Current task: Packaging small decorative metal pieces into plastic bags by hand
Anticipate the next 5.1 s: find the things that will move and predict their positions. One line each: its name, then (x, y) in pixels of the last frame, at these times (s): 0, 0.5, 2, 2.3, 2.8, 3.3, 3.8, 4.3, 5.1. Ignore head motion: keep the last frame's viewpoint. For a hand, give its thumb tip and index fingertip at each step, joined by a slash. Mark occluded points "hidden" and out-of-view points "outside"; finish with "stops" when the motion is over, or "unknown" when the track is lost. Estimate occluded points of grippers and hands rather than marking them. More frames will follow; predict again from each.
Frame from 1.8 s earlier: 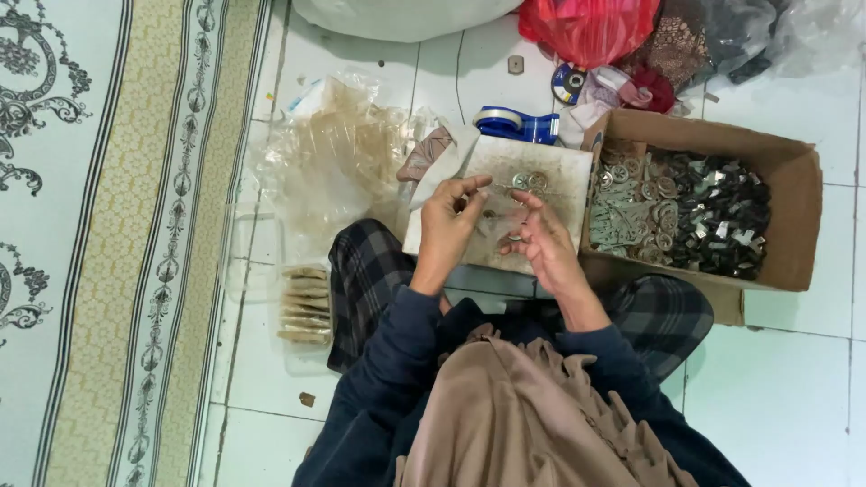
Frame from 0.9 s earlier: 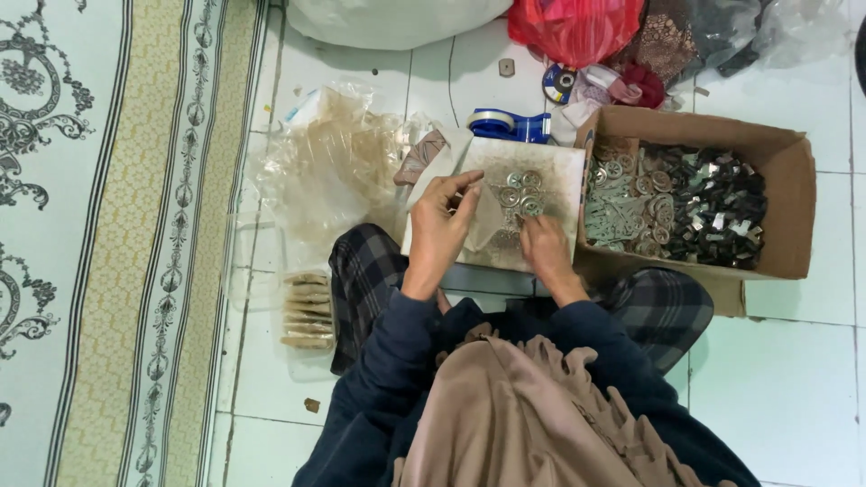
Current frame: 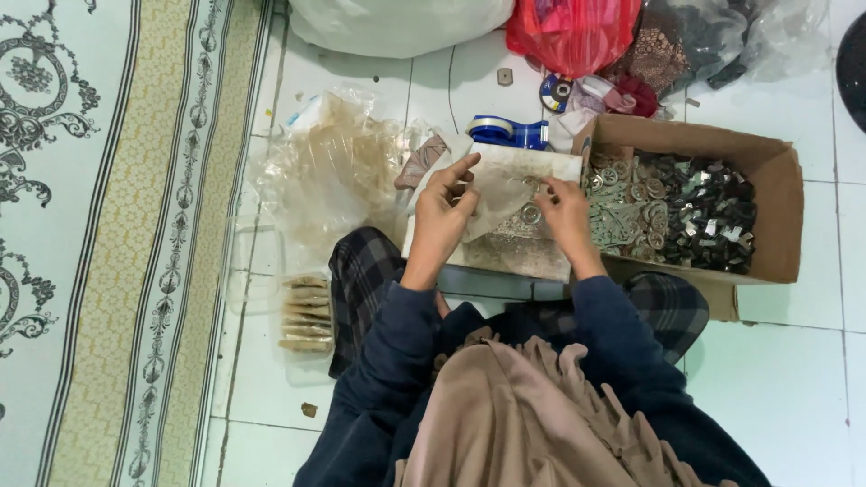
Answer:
small clear plastic bag: (498, 200) (485, 209) (484, 210) (476, 215) (476, 219) (471, 219) (475, 218) (464, 217) (477, 203)
round silver metal buckles: (530, 212) (529, 212) (511, 191) hidden hidden hidden hidden hidden hidden
left hand: (469, 195)/(473, 157) (460, 206)/(482, 192) (460, 198)/(478, 179) (439, 200)/(457, 174) (455, 215)/(465, 189) (456, 212)/(465, 184) (462, 212)/(467, 180) (443, 202)/(441, 173) (420, 206)/(420, 186)
right hand: (536, 195)/(542, 179) (529, 214)/(536, 203) (510, 198)/(518, 177) (512, 182)/(516, 168) (513, 204)/(526, 180) (510, 201)/(517, 183) (518, 191)/(532, 174) (468, 209)/(476, 173) (495, 188)/(497, 202)

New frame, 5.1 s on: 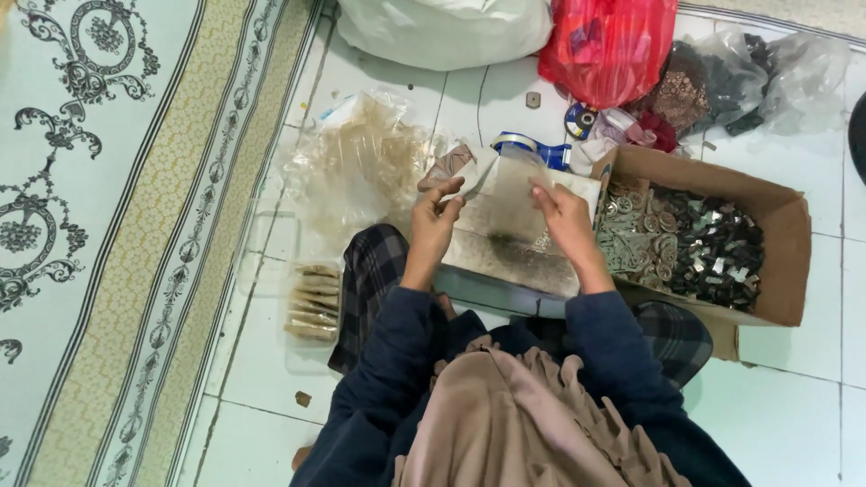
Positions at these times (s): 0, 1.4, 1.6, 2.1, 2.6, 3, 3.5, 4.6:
small clear plastic bag: (511, 203) (533, 254) (528, 249) (530, 249) (529, 250) (527, 251) (530, 244) (529, 235)
left hand: (457, 198)/(459, 179) (519, 239)/(518, 246) (512, 250)/(505, 241) (513, 260)/(527, 247) (506, 264)/(522, 247) (508, 265)/(520, 250) (512, 240)/(510, 242) (515, 231)/(513, 228)
right hand: (531, 190)/(529, 204) (549, 274)/(547, 270) (543, 250)/(547, 249) (538, 240)/(552, 232) (536, 270)/(540, 237) (539, 268)/(535, 242) (544, 246)/(547, 243) (543, 240)/(543, 239)

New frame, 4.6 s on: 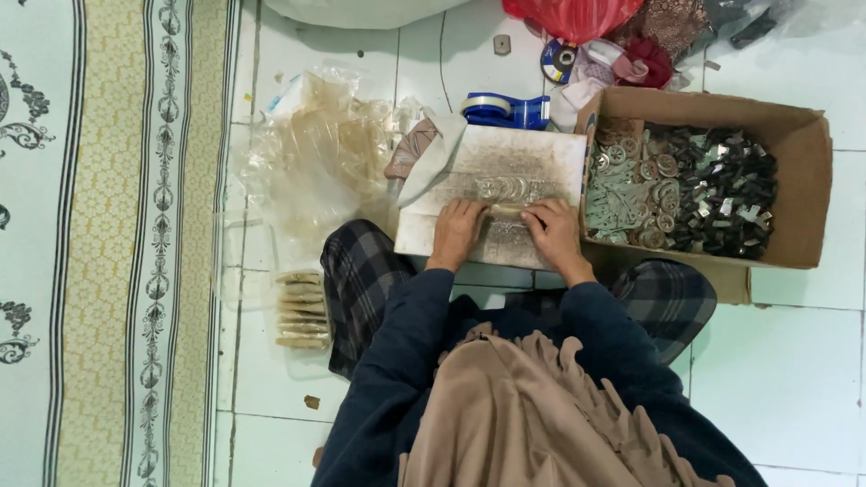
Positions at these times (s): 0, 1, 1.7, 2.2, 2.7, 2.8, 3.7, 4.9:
small clear plastic bag: (505, 211) (502, 194) (504, 185) (503, 184) (505, 184) (505, 185) (503, 182) (481, 186)
strip of clear tape: hidden hidden hidden hidden hidden (536, 100) (542, 121) (484, 179)
left hand: (488, 210)/(486, 206) (478, 200)/(490, 194) (475, 192)/(495, 186) (473, 193)/(492, 187) (474, 193)/(492, 186) (474, 194)/(492, 187) stops
right hand: (521, 214)/(522, 212) (509, 201)/(521, 206) (538, 124)/(534, 119) (524, 116)/(529, 113) (528, 111)/(522, 104) (536, 109)/(531, 97) (552, 128)/(550, 113) (507, 183)/(478, 158)

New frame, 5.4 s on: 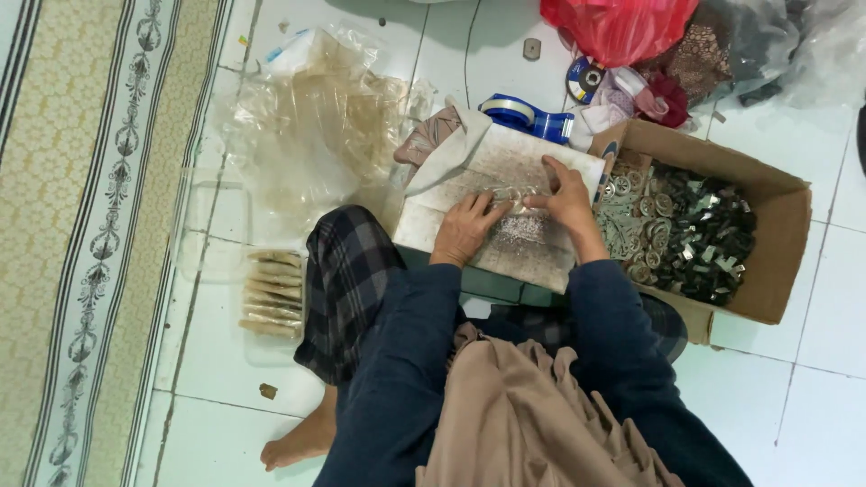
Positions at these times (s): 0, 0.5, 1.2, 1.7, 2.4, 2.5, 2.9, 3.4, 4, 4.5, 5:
small clear plastic bag: (520, 204) (512, 200) (291, 296) (272, 309) (266, 312) stops
white and pink cloth: (441, 143) (441, 143) (441, 143) (441, 143) (419, 216) (435, 217) (449, 188) (440, 179) (436, 90) (433, 98) (442, 109)
left hand: (498, 208)/(511, 202) (489, 198)/(493, 195) (227, 328)/(224, 313) (291, 289)/(280, 272) (396, 216)/(412, 206) (419, 227)/(429, 215) (425, 204)/(422, 190) (421, 172)/(402, 155) (473, 123)/(457, 91) (478, 135)/(470, 107) (660, 222)/(679, 211)
right hand: (520, 204)/(542, 158) (508, 216)/(510, 193) (290, 299)/(290, 295) (364, 231)/(352, 215) (415, 258)/(409, 224) (431, 222)/(435, 198) (462, 217)/(450, 207) (449, 203)/(453, 151) (517, 258)/(514, 230) (610, 269)/(611, 247) (689, 245)/(694, 232)

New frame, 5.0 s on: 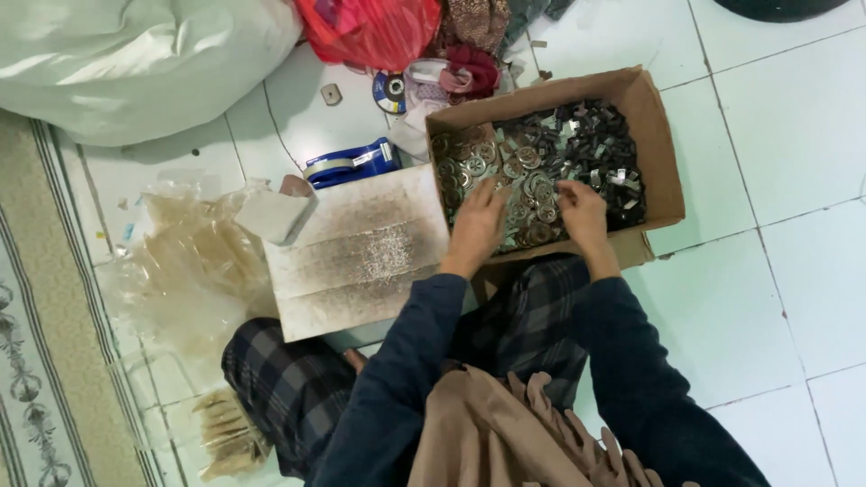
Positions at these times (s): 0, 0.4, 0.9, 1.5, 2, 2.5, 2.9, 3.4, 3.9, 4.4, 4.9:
round silver metal buckle: hidden hidden hidden (469, 216) (458, 227) (465, 224) (376, 239) (378, 221) stops
round silver metal buckle: hidden hidden hidden (480, 214) (468, 227) (474, 225) (395, 231) (393, 223) stops
round silver metal buckle: hidden hidden hidden hidden hidden hidden hidden hidden hidden (537, 213) (496, 214)
left hand: (504, 206)/(512, 187) (524, 207)/(526, 182) (517, 205)/(519, 192) (461, 226)/(452, 225) (449, 242)/(440, 236) (450, 235)/(450, 229) (358, 246)/(360, 242) (428, 233)/(433, 219) (513, 228)/(514, 207) (507, 225)/(508, 210) (473, 225)/(474, 211)
right hand: (561, 199)/(558, 184) (540, 204)/(542, 183) (538, 204)/(539, 190) (481, 219)/(482, 210) (468, 233)/(468, 222) (469, 230)/(468, 220) (388, 240)/(382, 228) (490, 213)/(486, 201) (547, 222)/(541, 205) (542, 216)/(542, 200) (498, 220)/(497, 207)

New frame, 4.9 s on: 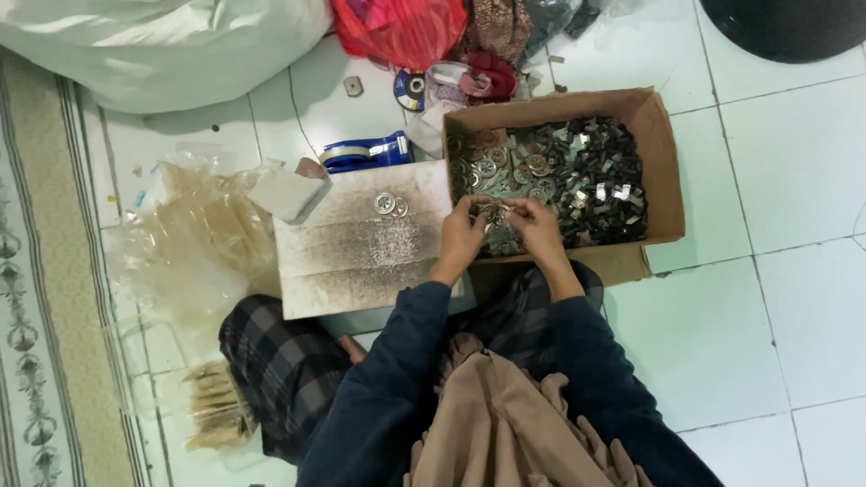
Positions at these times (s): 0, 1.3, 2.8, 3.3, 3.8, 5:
round silver metal buckle: (487, 212) (389, 225) stops
round silver metal buckle: (503, 211) (425, 216) stops
round silver metal buckle: hidden hidden (509, 219) (520, 217) (422, 232) (393, 250)
round silver metal buckle: hidden hidden (537, 218) (531, 216) (452, 224) (406, 239)
left hand: (482, 214)/(484, 200) (501, 217)/(509, 198) (509, 226)/(511, 217) (514, 227)/(513, 220) (429, 234)/(428, 228) (506, 238)/(514, 224)
right hand: (506, 214)/(506, 202) (546, 220)/(549, 202) (543, 223)/(547, 204) (532, 217)/(533, 213) (455, 223)/(453, 216) (552, 237)/(550, 232)

